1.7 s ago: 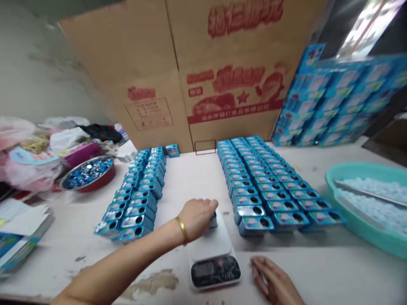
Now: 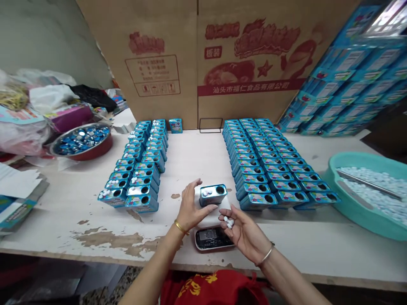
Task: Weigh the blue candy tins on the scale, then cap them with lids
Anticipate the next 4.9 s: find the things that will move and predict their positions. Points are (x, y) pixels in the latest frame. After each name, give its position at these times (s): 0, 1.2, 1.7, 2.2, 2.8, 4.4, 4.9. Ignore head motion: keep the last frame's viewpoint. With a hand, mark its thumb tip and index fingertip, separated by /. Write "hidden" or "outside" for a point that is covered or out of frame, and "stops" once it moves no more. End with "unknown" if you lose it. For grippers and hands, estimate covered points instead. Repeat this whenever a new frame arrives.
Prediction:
blue candy tin: (212, 195) (217, 204) (212, 195) (214, 196) (214, 196) (213, 125) (219, 128)
handful of white candies: (228, 221) (235, 218) (250, 234) (261, 263) (262, 263) hidden hidden
left hand: (214, 206)/(201, 182) (213, 211)/(220, 201) (216, 205)/(207, 187) (259, 264)/(259, 258) (260, 260)/(257, 260) (216, 125)/(217, 119) (180, 121)/(179, 118)
right hand: (228, 203)/(224, 211) (232, 206)/(231, 207) (247, 224)/(241, 219) (250, 246)/(243, 235) (251, 247)/(246, 241) unknown

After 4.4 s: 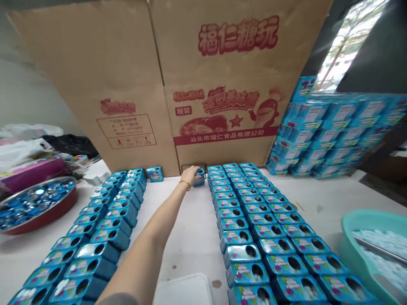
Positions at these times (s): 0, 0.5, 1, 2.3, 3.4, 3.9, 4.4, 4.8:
blue candy tin: (198, 176) (205, 180) stops
blue candy tin: (155, 175) (155, 175) (176, 238) outside stops
left hand: (201, 177)/(202, 170) (161, 173)/(161, 170) (176, 236)/(173, 231) outside outside outside outside outside

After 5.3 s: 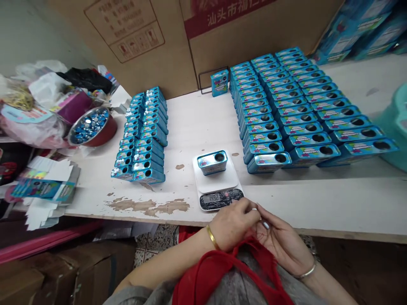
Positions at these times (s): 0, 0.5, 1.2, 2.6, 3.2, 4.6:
handful of white candies: (265, 224) (251, 192) hidden hidden hidden hidden
left hand: (254, 222)/(255, 219) (220, 158)/(222, 159) (259, 244)/(260, 240) unknown
right hand: (253, 209)/(250, 202) (250, 182)/(242, 176) (266, 201)/(265, 196) unknown

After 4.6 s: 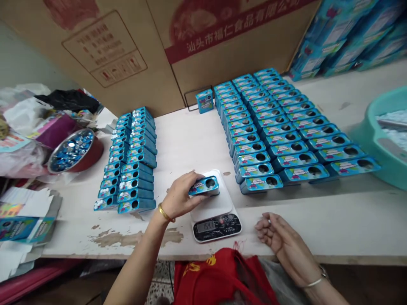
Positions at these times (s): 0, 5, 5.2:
blue candy tin: (204, 186) (197, 125) (199, 106)
left hand: (207, 198)/(208, 183) (197, 129)/(198, 119) (201, 111)/(201, 102)

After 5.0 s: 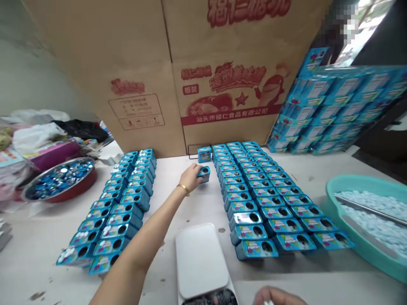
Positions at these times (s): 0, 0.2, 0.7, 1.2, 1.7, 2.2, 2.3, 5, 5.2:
blue candy tin: (202, 175) (205, 158) (209, 161) stops
blue candy tin: (107, 263) (107, 263) (107, 263) (117, 271) (210, 256) (207, 256) stops
left hand: (201, 178)/(204, 170) (206, 162)/(207, 155) (198, 197)/(197, 183) (124, 282)/(124, 282) (220, 269)/(215, 258) (163, 282)/(162, 281) (164, 291)/(163, 289) (164, 283)/(164, 285) (163, 285)/(163, 286)

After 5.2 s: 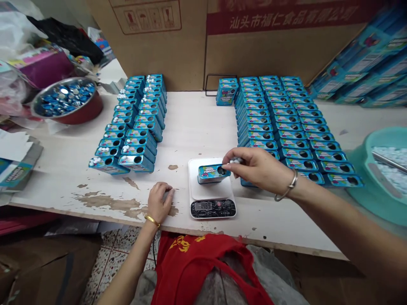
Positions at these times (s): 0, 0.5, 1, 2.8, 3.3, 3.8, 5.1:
blue candy tin: (213, 174) (213, 174) (213, 174) (214, 106) (226, 99) stops
blue candy tin: (135, 163) (135, 163) (135, 163) (135, 163) (135, 163) (135, 163) (216, 173)
left hand: (173, 190)/(173, 191) (173, 190)/(173, 191) (173, 190)/(173, 191) (216, 112)/(211, 102) (218, 108)/(213, 94) (141, 172)/(139, 171) (175, 189)/(174, 187)
right hand: (224, 165)/(224, 167) (224, 165)/(223, 168) (257, 174)/(254, 171) unknown

